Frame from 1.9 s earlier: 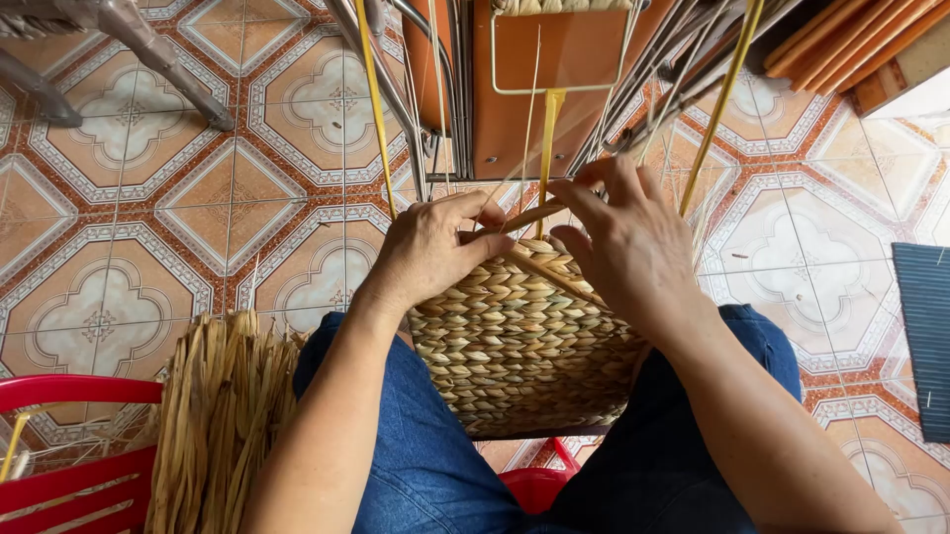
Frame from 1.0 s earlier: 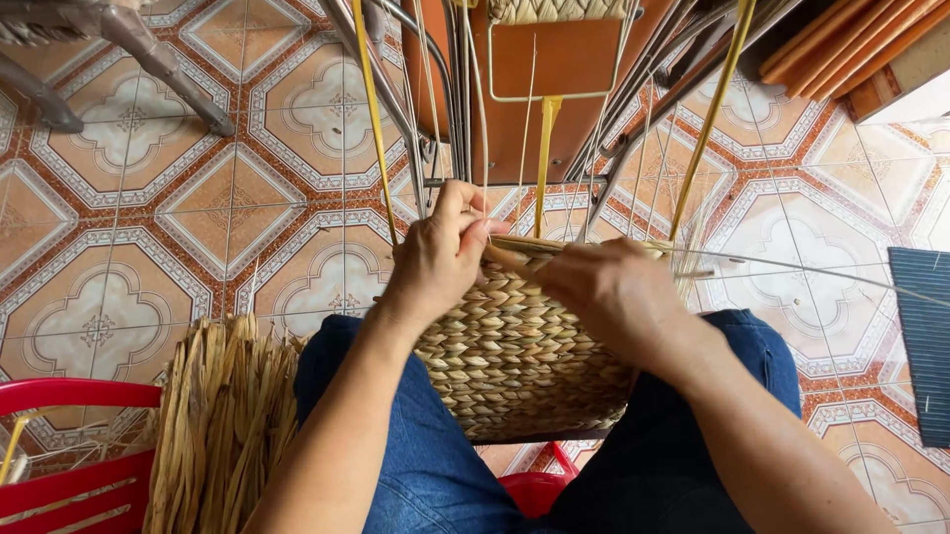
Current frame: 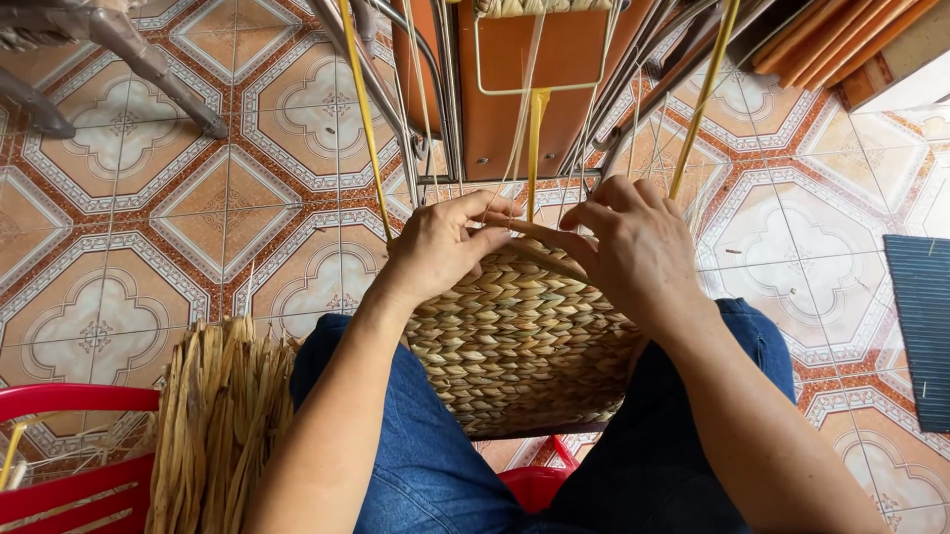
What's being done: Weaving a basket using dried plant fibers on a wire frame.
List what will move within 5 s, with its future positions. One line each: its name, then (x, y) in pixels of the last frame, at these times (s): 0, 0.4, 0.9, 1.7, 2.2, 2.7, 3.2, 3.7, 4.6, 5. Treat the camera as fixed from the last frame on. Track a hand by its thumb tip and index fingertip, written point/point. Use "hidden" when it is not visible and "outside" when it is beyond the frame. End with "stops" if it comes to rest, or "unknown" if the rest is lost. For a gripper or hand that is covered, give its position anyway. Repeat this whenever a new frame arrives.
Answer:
left hand: (513, 236)/(517, 215) (499, 215)/(497, 214) (526, 258)/(522, 236) (510, 221)/(518, 210) (518, 226)/(514, 228) (527, 243)/(547, 232) (525, 230)/(528, 227) (565, 242)/(571, 217) (563, 244)/(568, 233) (552, 221)/(549, 218)
right hand: (561, 241)/(576, 222) (576, 243)/(598, 245) (581, 237)/(587, 233) (545, 186)/(558, 131) (606, 215)/(598, 222) (664, 301)/(620, 318) (555, 231)/(552, 226) (601, 235)/(614, 208) (634, 251)/(619, 239) (588, 208)/(586, 204)

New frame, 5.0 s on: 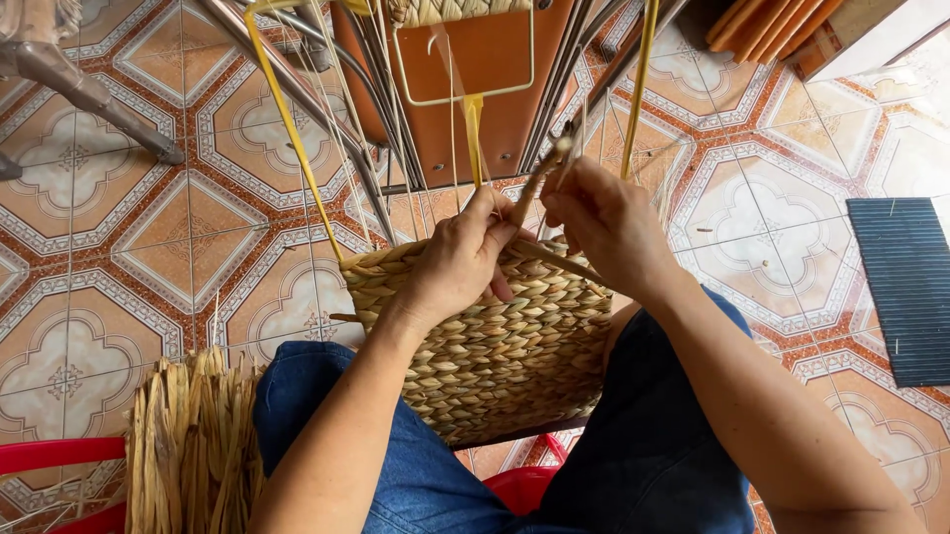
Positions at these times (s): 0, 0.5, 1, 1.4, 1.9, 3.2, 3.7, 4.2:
left hand: (513, 223)/(511, 220) (513, 214)/(509, 219) (533, 220)/(538, 221) (520, 219)/(514, 193) (547, 228)/(545, 227) (558, 221)/(562, 223) (572, 229)/(559, 211) (561, 222)/(556, 226)
right hand: (549, 207)/(547, 202) (577, 233)/(574, 231) (564, 233)/(576, 218) (572, 237)/(587, 226) (568, 245)/(569, 224) (596, 228)/(615, 208) (597, 230)/(622, 217) (615, 216)/(606, 193)

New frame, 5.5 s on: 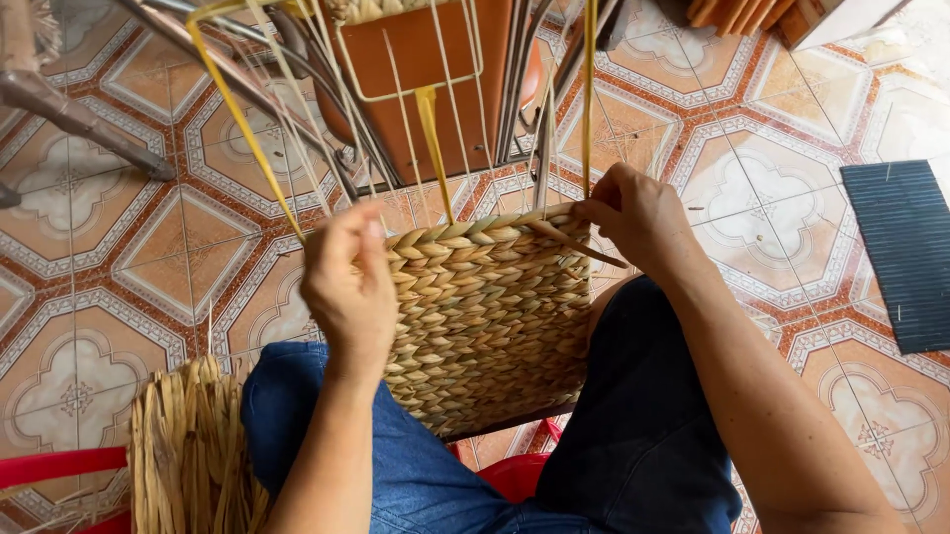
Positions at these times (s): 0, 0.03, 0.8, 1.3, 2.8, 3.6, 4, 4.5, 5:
partly woven basket on a wire frame: (468, 285) (467, 286) (447, 289) (446, 287) (455, 292) (455, 292) (460, 284) stops
long dried fiber strand: hidden hidden hidden hidden (463, 261) (422, 275) (552, 225) (768, 171) (646, 231)
left hand: (378, 224)/(381, 211) (389, 231)/(392, 216) (435, 260)/(420, 232) (145, 403)/(136, 402) (458, 200)/(471, 173) (480, 215)/(494, 192) (529, 256)/(531, 239) (541, 218)/(532, 194) (547, 245)/(544, 242)
right hand: (580, 207)/(598, 207) (579, 207)/(597, 207) (529, 223)/(529, 201) (547, 233)/(537, 215) (542, 193)/(528, 191) (504, 222)/(507, 202) (732, 100)/(709, 84) (630, 180)/(624, 170) (561, 220)/(555, 196)

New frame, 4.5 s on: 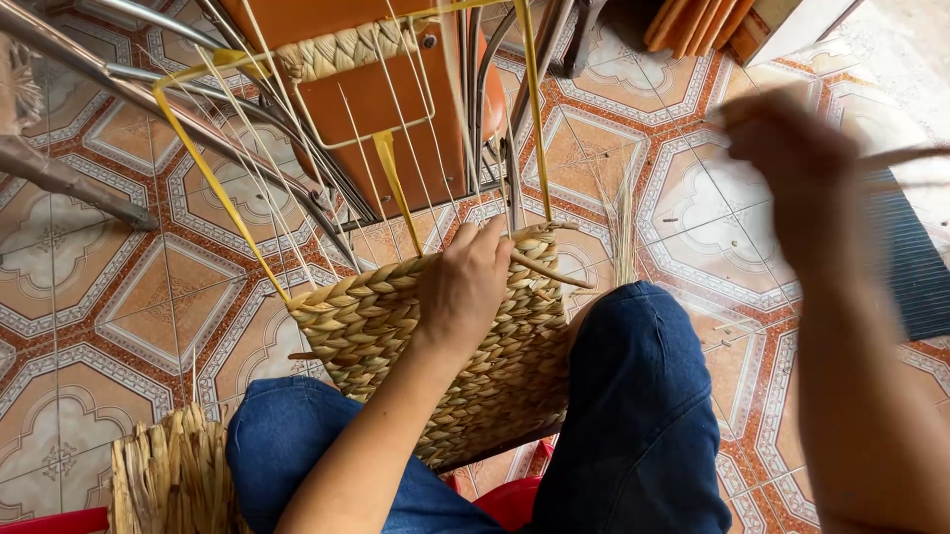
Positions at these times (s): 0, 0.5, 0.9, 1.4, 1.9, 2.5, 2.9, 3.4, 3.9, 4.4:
long dried fiber strand: (712, 185) (608, 248) (599, 236) (594, 245) (565, 240) (553, 257) (564, 262) (551, 261) (549, 254) (548, 248)
left hand: (511, 241)/(501, 219) (515, 268)/(511, 264) (504, 236)/(496, 236) (508, 241)/(513, 231) (534, 244)/(536, 234) (517, 227)/(518, 228) (529, 217)/(536, 224) (214, 293)/(217, 279) (207, 425)/(191, 436) (160, 408)/(160, 405)
right hand: (587, 201)/(581, 192) (529, 242)/(522, 219) (529, 239)/(534, 229) (550, 274)/(550, 263) (559, 229)/(560, 221) (539, 233)/(536, 226) (567, 227)/(568, 220) (544, 245)/(544, 228) (534, 234)/(531, 220) (536, 230)/(537, 216)

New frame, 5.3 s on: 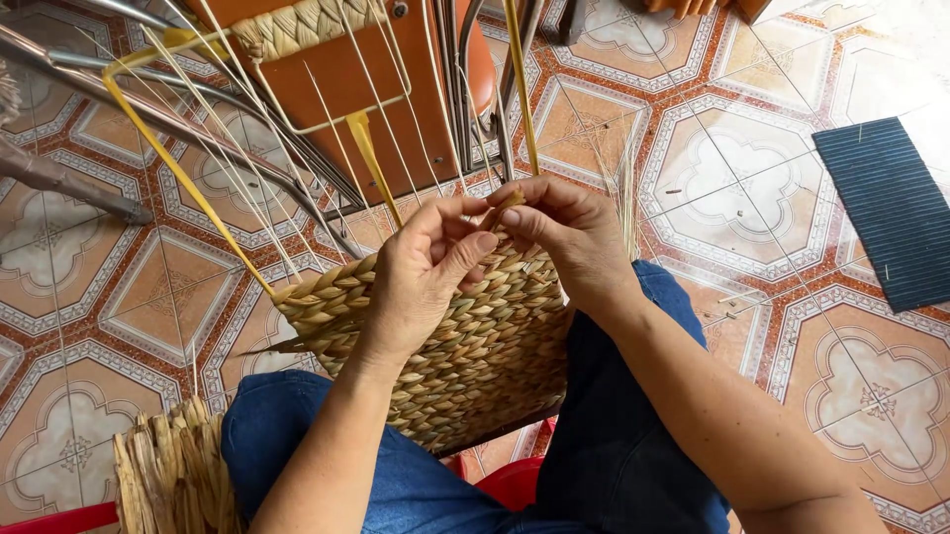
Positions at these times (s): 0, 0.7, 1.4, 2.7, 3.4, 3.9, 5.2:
long dried fiber strand: hidden hidden (589, 246) (555, 263) (553, 229) (599, 143) (543, 120)
long dried fiber strand: (393, 297) (389, 315) (570, 234) (544, 253) (553, 229) (607, 143) (540, 95)
left hand: (485, 233)/(485, 217) (493, 239)/(493, 233) (541, 240)/(543, 219) (520, 241)/(513, 235) (531, 216)/(532, 197) (537, 209)/(521, 207) (528, 198)/(530, 215)
right hand: (513, 215)/(501, 201) (513, 215)/(516, 168) (932, 86)/(914, 74) (516, 226)/(521, 209) (556, 232)/(562, 221) (657, 107)/(665, 104) (566, 156)/(560, 152)

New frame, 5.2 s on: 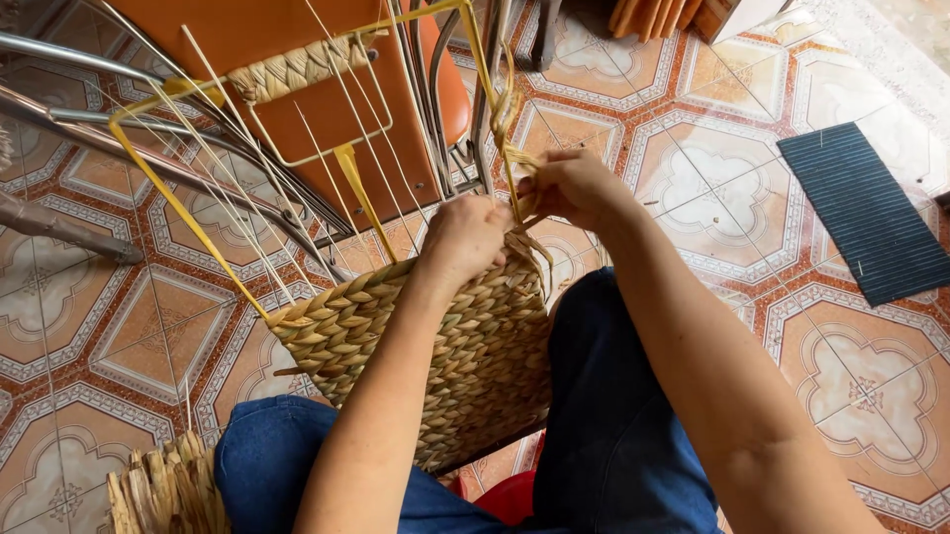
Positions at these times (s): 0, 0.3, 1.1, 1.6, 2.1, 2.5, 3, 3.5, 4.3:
long dried fiber strand: (512, 148) (523, 151) (634, 163) (388, 344) (338, 225) (357, 215) (413, 293) (437, 268) (430, 247)
long dried fiber strand: (508, 126) (520, 143) (634, 166) (430, 359) (503, 280) (492, 309) (511, 280) (498, 285) (468, 278)
left hand: (502, 221)/(505, 237) (504, 213)/(506, 208) (551, 225)/(553, 185) (521, 208)/(524, 215) (507, 187)/(510, 221) (514, 210)/(509, 220) (502, 212)/(493, 204) (498, 197)/(484, 202) (445, 308)/(467, 300)
right hand: (536, 180)/(530, 176) (549, 177)/(532, 179) (701, 113)/(663, 141) (514, 260)/(524, 189) (538, 240)/(532, 210) (526, 216)/(524, 212) (521, 217)/(504, 210) (522, 225)/(504, 216) (500, 218)/(496, 206)

